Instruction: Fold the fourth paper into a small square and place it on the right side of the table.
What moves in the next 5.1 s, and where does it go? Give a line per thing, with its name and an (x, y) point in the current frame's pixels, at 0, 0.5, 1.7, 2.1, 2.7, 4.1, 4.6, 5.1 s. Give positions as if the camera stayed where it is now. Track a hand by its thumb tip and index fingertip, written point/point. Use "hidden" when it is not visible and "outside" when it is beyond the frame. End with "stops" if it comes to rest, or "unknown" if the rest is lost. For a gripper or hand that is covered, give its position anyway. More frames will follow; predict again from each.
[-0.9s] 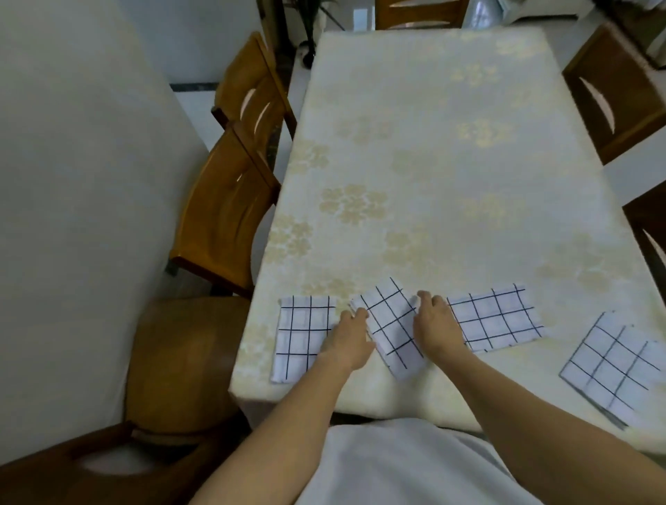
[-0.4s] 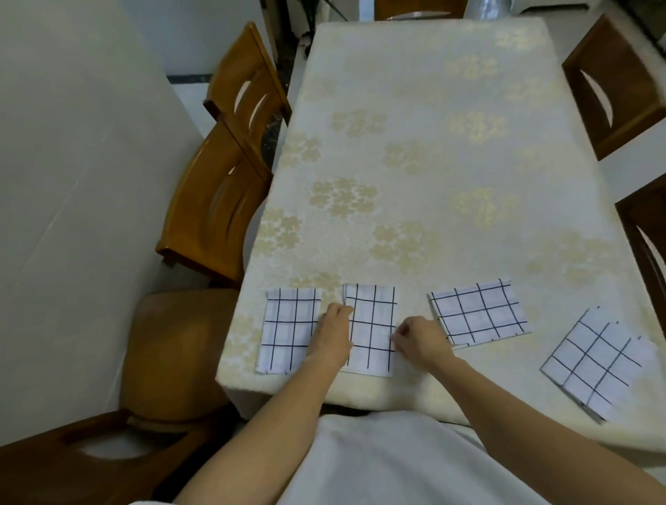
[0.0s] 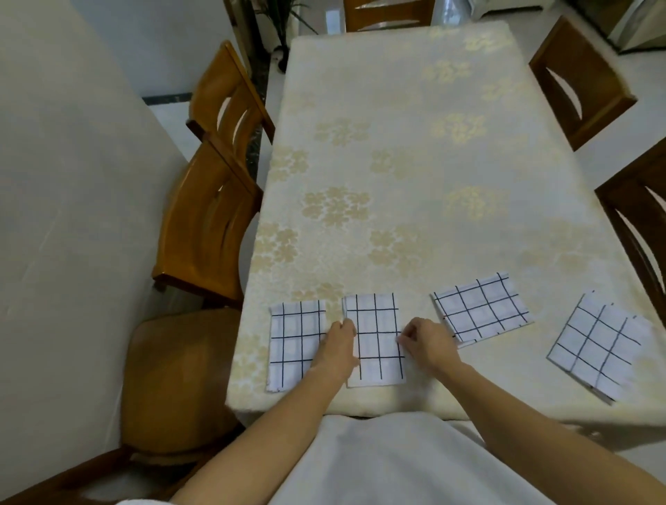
folded white grid-patterned cloth: (483, 309) (483, 309) (489, 313) (459, 332) stops
folded white grid-patterned cloth: (599, 346) (599, 346) (599, 346) (599, 346) (599, 346) (587, 349) (536, 347) (529, 341)
left hand: (358, 359)/(354, 333) (362, 354)/(364, 306) (462, 296)/(455, 298) (433, 330)/(428, 334) (434, 351)/(425, 323) (577, 353)/(573, 360) (528, 345)/(517, 353) (518, 333)/(503, 329)
right hand: (398, 336)/(405, 337) (380, 336)/(377, 303) (507, 323)/(505, 306) (460, 340)/(450, 302) (439, 359)/(425, 310) (617, 349)/(629, 332) (568, 336)/(554, 318) (557, 333)/(551, 315)

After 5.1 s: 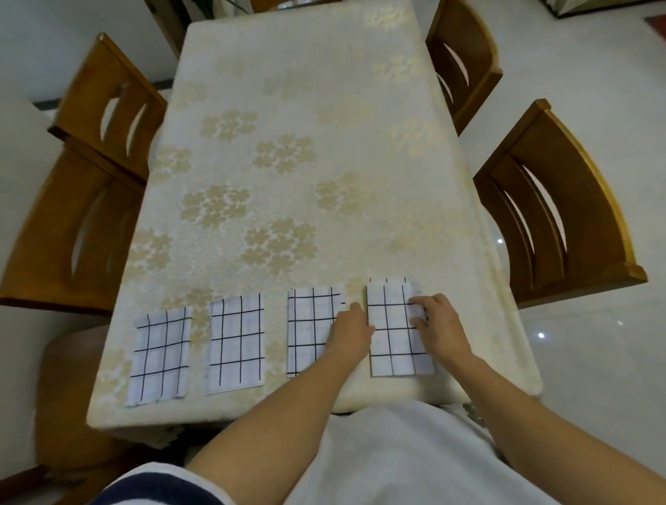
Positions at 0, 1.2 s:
left hand: (371, 324)/(360, 320) (384, 338)/(368, 297)
right hand: (413, 319)/(411, 301) (386, 346)/(391, 299)

